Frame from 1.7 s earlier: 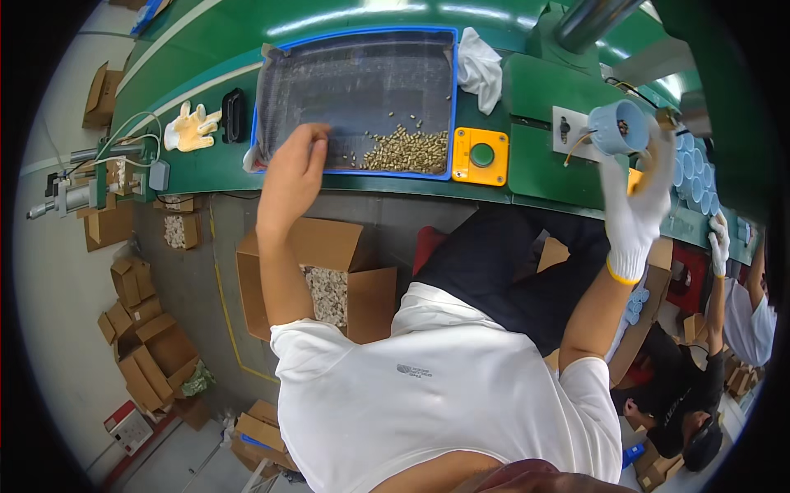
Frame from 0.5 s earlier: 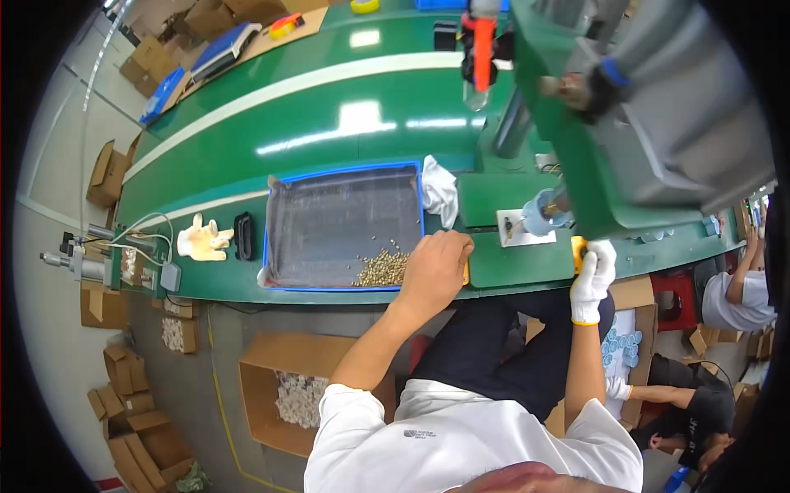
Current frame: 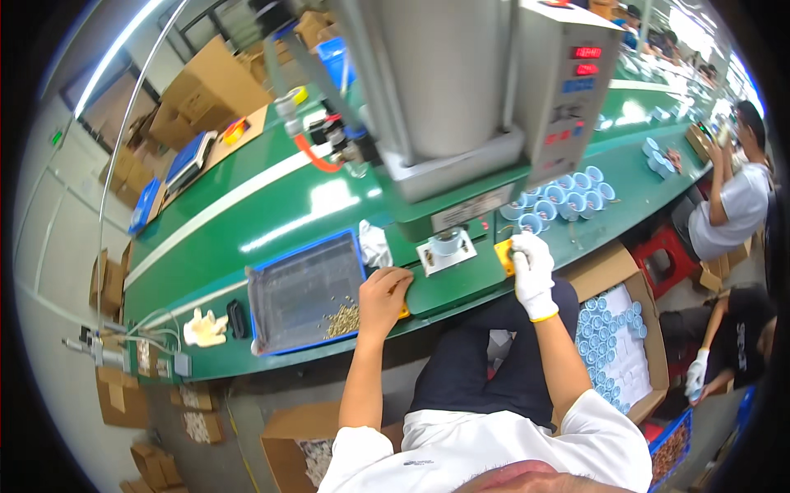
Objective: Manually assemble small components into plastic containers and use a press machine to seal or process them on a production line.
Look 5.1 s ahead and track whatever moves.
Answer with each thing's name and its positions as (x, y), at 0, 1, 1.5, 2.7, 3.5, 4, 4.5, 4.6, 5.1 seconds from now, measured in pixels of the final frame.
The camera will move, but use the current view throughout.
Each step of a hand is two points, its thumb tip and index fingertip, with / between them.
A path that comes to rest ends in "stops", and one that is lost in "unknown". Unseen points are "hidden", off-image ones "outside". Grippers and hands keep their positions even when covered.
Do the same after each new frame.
left hand: (410, 279)/(409, 273) (443, 225)/(432, 217) (442, 228)/(434, 220) (394, 295)/(385, 293) (324, 306)/(320, 299) (400, 237)/(396, 229) (442, 227)/(433, 216) (446, 226)/(436, 216) (383, 303)/(374, 296)

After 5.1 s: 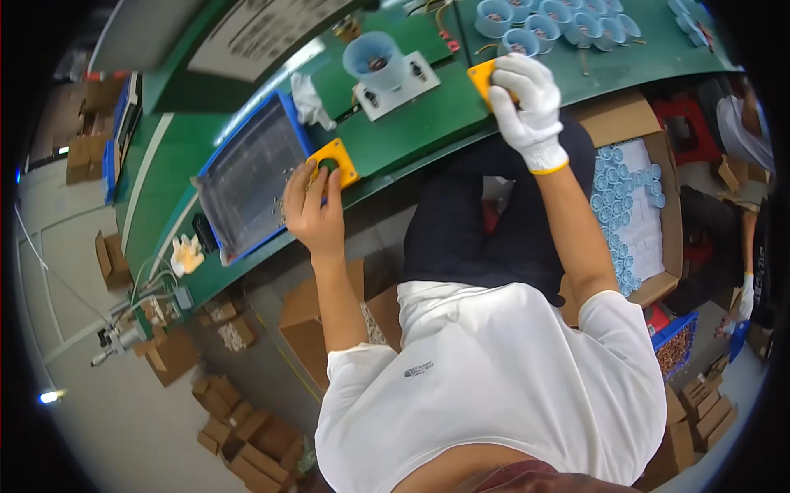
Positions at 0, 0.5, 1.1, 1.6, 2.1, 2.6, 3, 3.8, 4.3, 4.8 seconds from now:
light blue plastic cup with wire: (377, 63) (377, 63) (377, 63) (388, 50) (440, 6) outside stops
light blue plastic cup with wire: (520, 44) (520, 44) (520, 44) (520, 44) (520, 44) (520, 44) (527, 38) (381, 65) stops
left hand: (333, 172)/(321, 168) (301, 169)/(298, 157) (283, 169)/(286, 161) (283, 162)/(283, 160) (287, 173)/(291, 170) (287, 171)/(288, 169) (287, 168)/(289, 165) (315, 180)/(315, 175) (319, 134)/(321, 138) (344, 124)/(339, 119)
right hand: (493, 86)/(499, 77) (520, 80)/(512, 61) (515, 81)/(510, 66) (396, 100)/(404, 49) outside (527, 8)/(522, 2) (516, 70)/(527, 37) (405, 79)/(418, 38) (500, 89)/(500, 66) (503, 86)/(498, 64)

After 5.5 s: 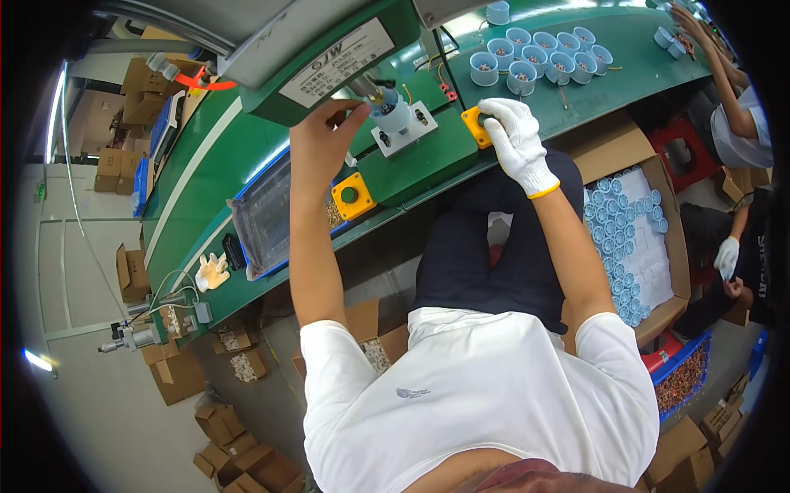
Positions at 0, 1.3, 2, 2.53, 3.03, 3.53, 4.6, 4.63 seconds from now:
light blue plastic cup with wire: (390, 112) (390, 112) (390, 112) (388, 104) (396, 122) (414, 117) hidden hidden
left hand: (361, 115)/(353, 107) (298, 221)/(293, 214) (298, 228)/(296, 227) (325, 183)/(329, 187) (346, 170)/(350, 175) (353, 170)/(354, 175) (379, 158)/(379, 163) (378, 158)/(378, 164)
right hand: (490, 122)/(483, 106) (504, 121)/(491, 107) (502, 120)/(494, 108) (409, 139)/(416, 82) (388, 136)/(382, 103) (395, 125)/(393, 100) (329, 77)/(330, 72) (326, 75)/(326, 70)

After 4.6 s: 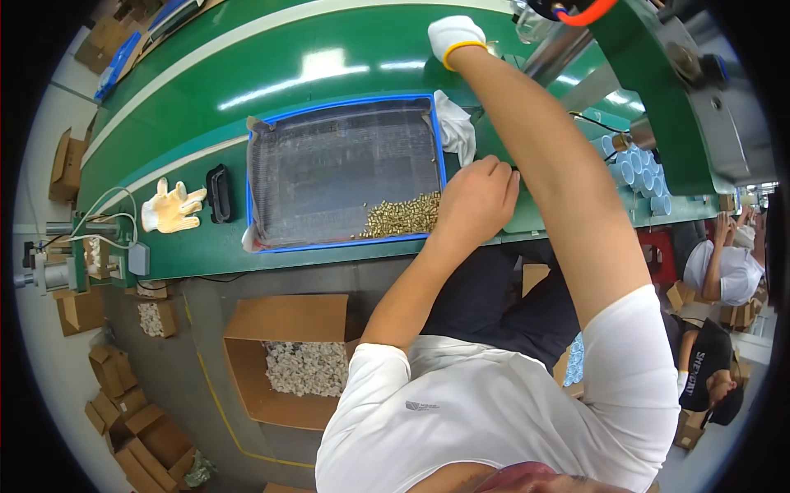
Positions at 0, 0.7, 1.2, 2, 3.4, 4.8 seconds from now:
light blue plastic cup with wire: hidden (632, 178) (583, 166) (561, 155) (582, 155) (582, 155)
left hand: (513, 177)/(504, 181) (505, 172)/(493, 175) (496, 166)/(483, 170) (495, 170)/(481, 175) (484, 179)/(482, 172) (551, 141)/(534, 125)
right hand: (444, 41)/(442, 36) (624, 186)/(638, 176) (597, 180)/(627, 157) (550, 164)/(591, 127) (595, 203)/(604, 185) (596, 200)/(601, 182)

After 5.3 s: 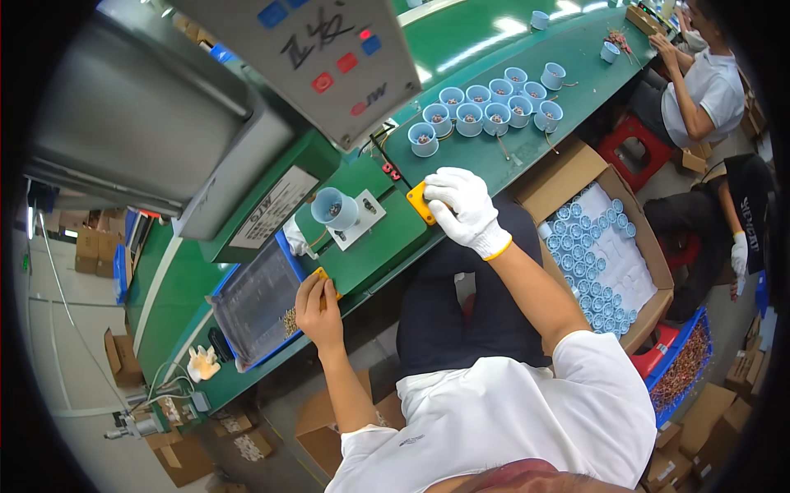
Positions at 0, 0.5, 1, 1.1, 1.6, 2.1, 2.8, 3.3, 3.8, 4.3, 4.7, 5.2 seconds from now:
light blue plastic cup with wire: (334, 208) (334, 208) (334, 208) (334, 208) (334, 208) (358, 180) (400, 89) (419, 53) stops
light blue plastic cup: hidden hidden hidden hidden hidden hidden (395, 8) (395, 8) (380, 12) (358, 19) (367, 60) (392, 52)
left hand: (327, 281)/(319, 279) (305, 274)/(302, 268) (307, 301)/(304, 294) (306, 302)/(304, 298) (300, 314)/(297, 310) (302, 282)/(297, 281) (344, 259)/(338, 257) (327, 278)/(323, 280) (329, 300)/(323, 305) (330, 295)/(325, 302) (328, 273)/(324, 273) (338, 265)/(335, 263)
right hand: (432, 205)/(430, 196) (441, 201)/(434, 180) (445, 193)/(437, 177) (446, 191)/(436, 177) (427, 203)/(424, 183) (339, 204)/(354, 185) (399, 91)/(404, 89) (398, 23)/(405, 14) (362, 35)/(362, 28) (349, 51)/(343, 35) (362, 102)/(352, 80) (363, 69)/(359, 62)

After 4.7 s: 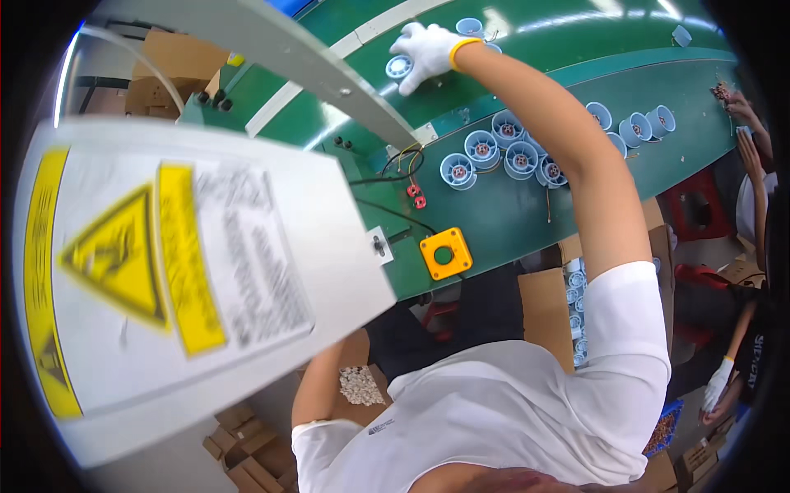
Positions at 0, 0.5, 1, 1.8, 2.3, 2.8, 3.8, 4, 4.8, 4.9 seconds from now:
light blue plastic cup with wire: (458, 171) (458, 171) (461, 174) (337, 251) (339, 262) stops
light blue plastic cup: (400, 69) (425, 89) (425, 89) (425, 89) (425, 89) (425, 89) (425, 89) hidden hidden hidden
left hand: (339, 272)/(336, 272) (349, 269)/(346, 267) (352, 256)/(349, 255) (355, 254)/(350, 253) (336, 290)/(333, 288) (329, 288)/(326, 284) (333, 260)/(329, 256) (333, 261)/(330, 260) (347, 240)/(338, 229) (352, 236)/(343, 226)
right hand: (406, 87)/(399, 52) (413, 45)/(410, 31) (468, 183)/(468, 172) (338, 261)/(334, 223) (444, 254)/(445, 243) (440, 259)/(443, 249) (448, 248)/(449, 239) (448, 251)/(449, 243) (457, 248)/(456, 233) (456, 248)/(456, 234)

